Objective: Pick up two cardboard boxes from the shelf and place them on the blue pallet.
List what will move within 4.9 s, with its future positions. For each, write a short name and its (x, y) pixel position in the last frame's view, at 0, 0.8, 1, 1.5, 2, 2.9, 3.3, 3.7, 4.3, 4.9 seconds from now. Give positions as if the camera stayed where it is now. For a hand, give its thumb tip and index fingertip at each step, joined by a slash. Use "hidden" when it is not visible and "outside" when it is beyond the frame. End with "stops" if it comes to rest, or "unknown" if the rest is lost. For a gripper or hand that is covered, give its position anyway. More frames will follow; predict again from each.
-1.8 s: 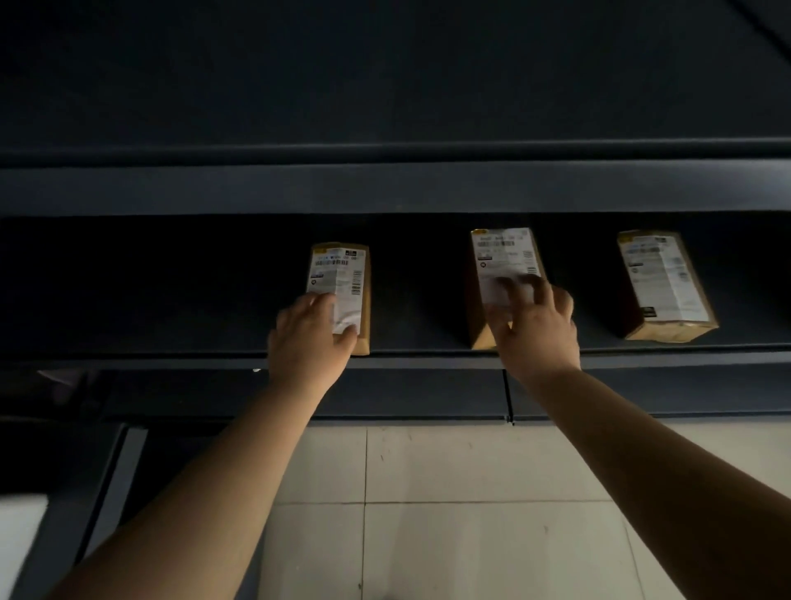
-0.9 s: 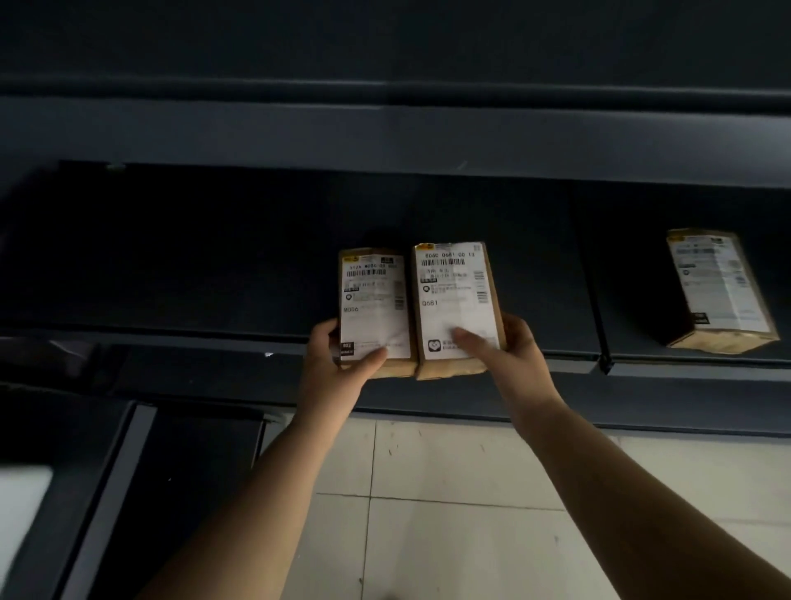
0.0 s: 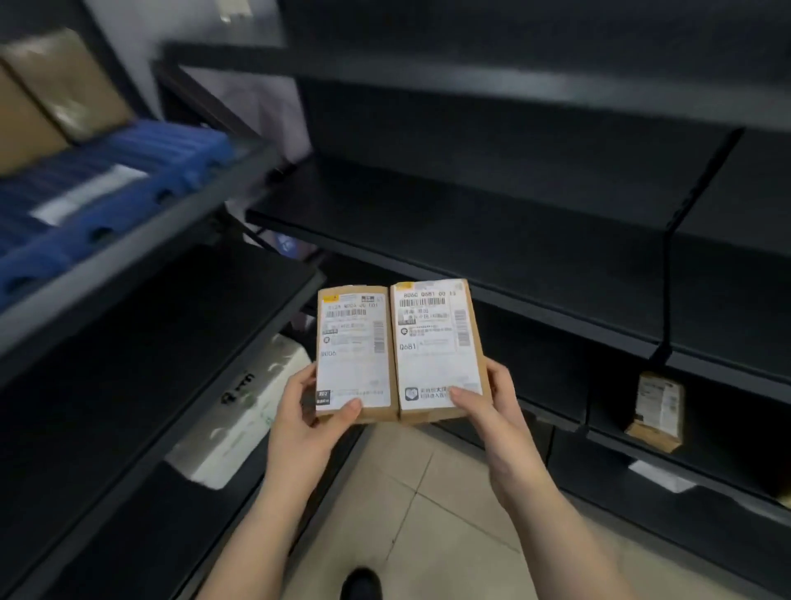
tall cardboard box with white label: (436, 348) outside hidden hidden hidden hidden hidden hidden outside outside

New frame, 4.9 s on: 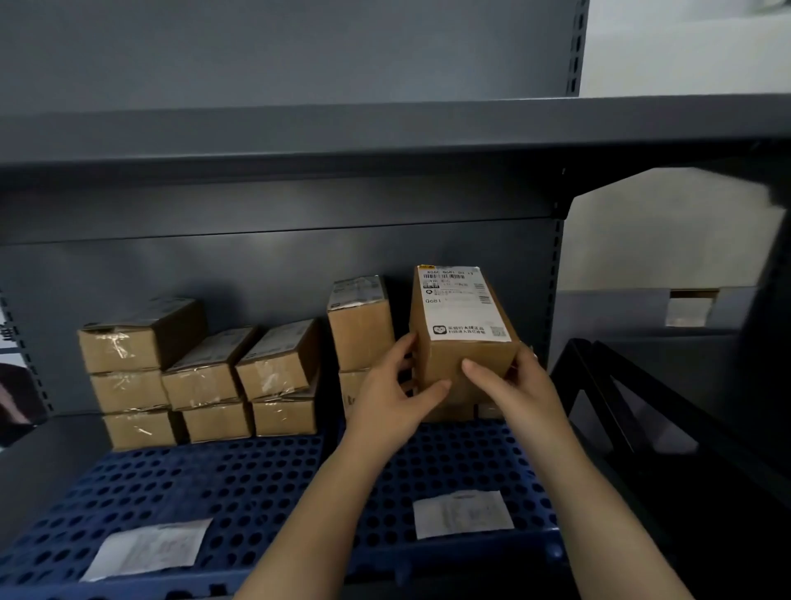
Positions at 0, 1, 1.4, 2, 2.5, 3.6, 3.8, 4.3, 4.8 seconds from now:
tall cardboard box with white label: (460, 332) (430, 316) (427, 315) (437, 310) stops
left hand: (448, 376)/(416, 323) (423, 349)/(407, 315) (412, 354)/(400, 313) (411, 357)/(415, 324) (432, 466)/(444, 413) unknown
right hand: (461, 360)/(481, 326) (443, 336)/(454, 320) (435, 338)/(455, 310) (446, 354)/(461, 330) (450, 481)/(483, 430) unknown

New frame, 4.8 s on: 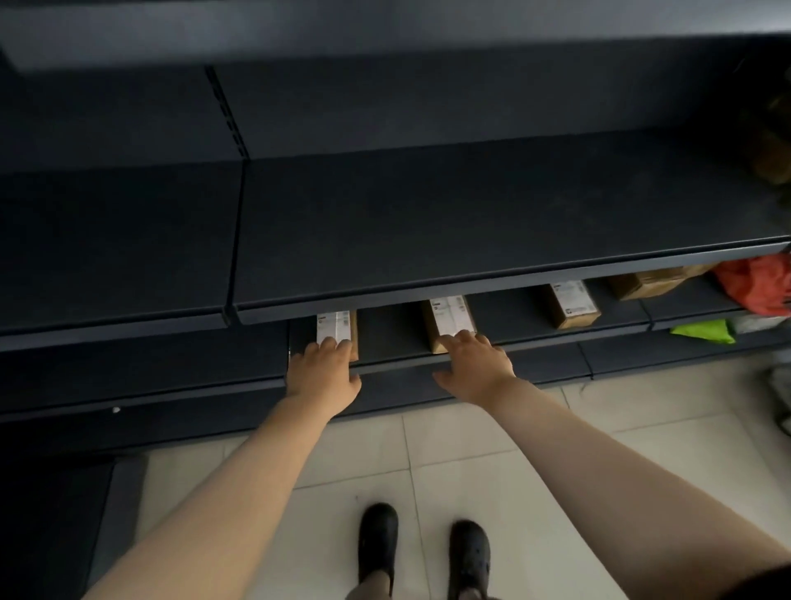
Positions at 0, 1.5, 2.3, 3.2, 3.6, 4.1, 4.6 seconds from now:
flat cardboard box with white label: (336, 333) (350, 332) (337, 391) (113, 511) hidden hidden hidden
tall cardboard box with torn white label: (450, 322) (406, 323) (383, 370) (285, 389) hidden hidden hidden
left hand: (358, 368)/(352, 342) (360, 347)/(340, 341) (350, 414)/(325, 401) outside/(34, 567) unknown
right hand: (438, 370)/(439, 340) (397, 333)/(412, 318) (387, 393)/(389, 361) (322, 462)/(330, 338) unknown

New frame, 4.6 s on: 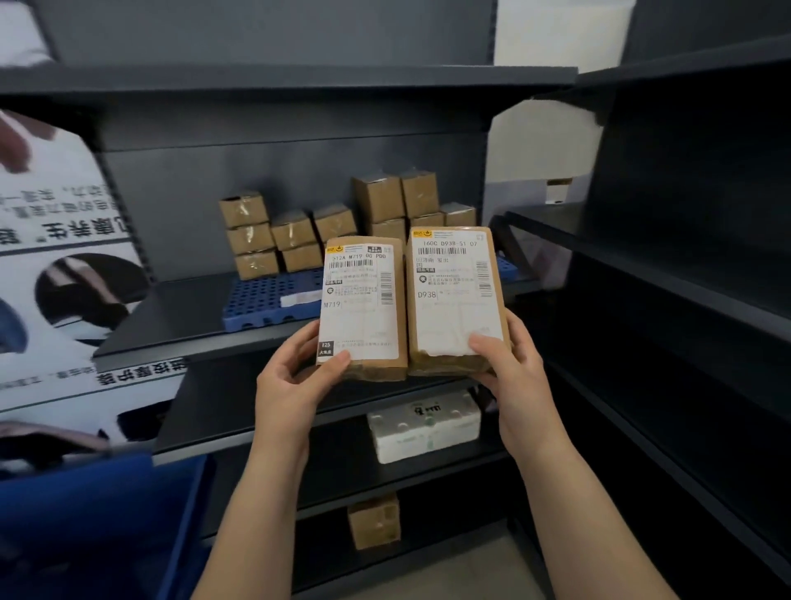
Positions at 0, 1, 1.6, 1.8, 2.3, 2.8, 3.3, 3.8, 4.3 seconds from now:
flat cardboard box with white label: (362, 307) (310, 247) (290, 210) (290, 210) (287, 207) (280, 203) stops
tall cardboard box with torn white label: (455, 299) (382, 239) (348, 218) (344, 216) (340, 211) (339, 211) (346, 208) (406, 187) (479, 188)
left hand: (351, 355)/(329, 318) (308, 256)/(290, 245) (283, 213)/(270, 207) (281, 207)/(268, 206) (291, 206)/(262, 190) (281, 202)/(264, 191) (292, 197)/(275, 184) (389, 191)/(382, 180) (486, 208)/(462, 180)
right hand: (465, 333)/(479, 300) (396, 239)/(396, 227) (354, 216)/(356, 206) (348, 213)/(349, 205) (344, 208)/(346, 199) (343, 208)/(344, 201) (352, 206)/(352, 198) (413, 188)/(415, 171) (494, 188)/(492, 176)

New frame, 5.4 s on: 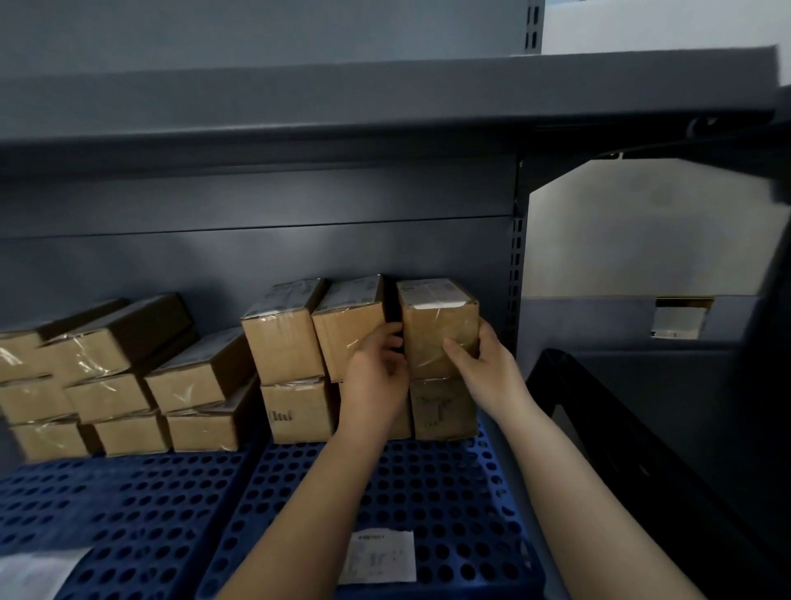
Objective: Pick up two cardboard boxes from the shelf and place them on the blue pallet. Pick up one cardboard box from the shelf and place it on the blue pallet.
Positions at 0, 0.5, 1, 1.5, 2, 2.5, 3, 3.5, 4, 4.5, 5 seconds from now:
tall cardboard box with torn white label: (439, 327) (434, 323) (462, 316) stops
left hand: (396, 355)/(398, 320) (405, 363)/(400, 331) (398, 390)/(408, 349) (390, 469)/(417, 410) outside unknown
right hand: (443, 332)/(457, 312) (439, 338)/(474, 307) (438, 386)/(461, 353) (419, 499)/(470, 432) outside unknown

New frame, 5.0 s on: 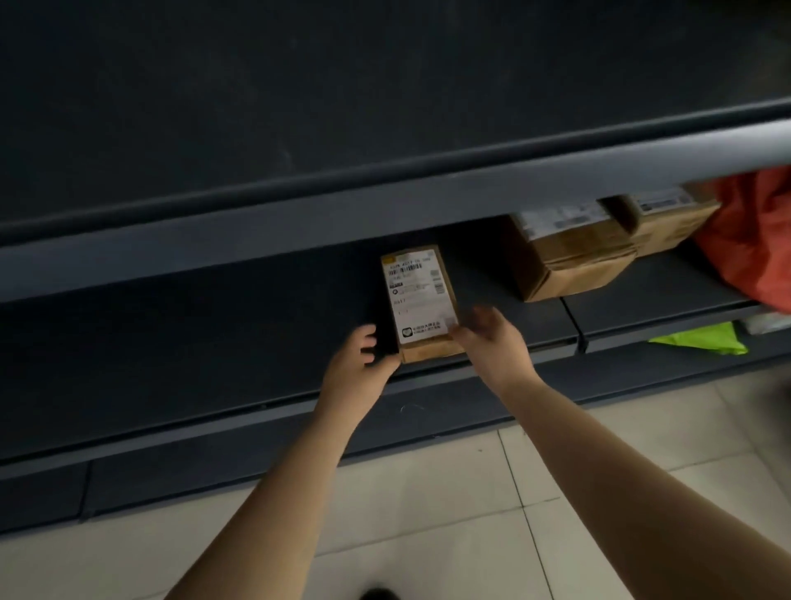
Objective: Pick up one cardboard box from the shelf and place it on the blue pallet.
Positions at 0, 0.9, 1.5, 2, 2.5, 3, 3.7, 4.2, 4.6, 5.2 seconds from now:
small cardboard box with white label: (420, 303) (323, 435) hidden hidden hidden hidden hidden hidden hidden hidden
left hand: (400, 355)/(377, 322) (303, 546)/(272, 453) unknown
right hand: (448, 322)/(461, 304) (333, 464)/(358, 431) unknown

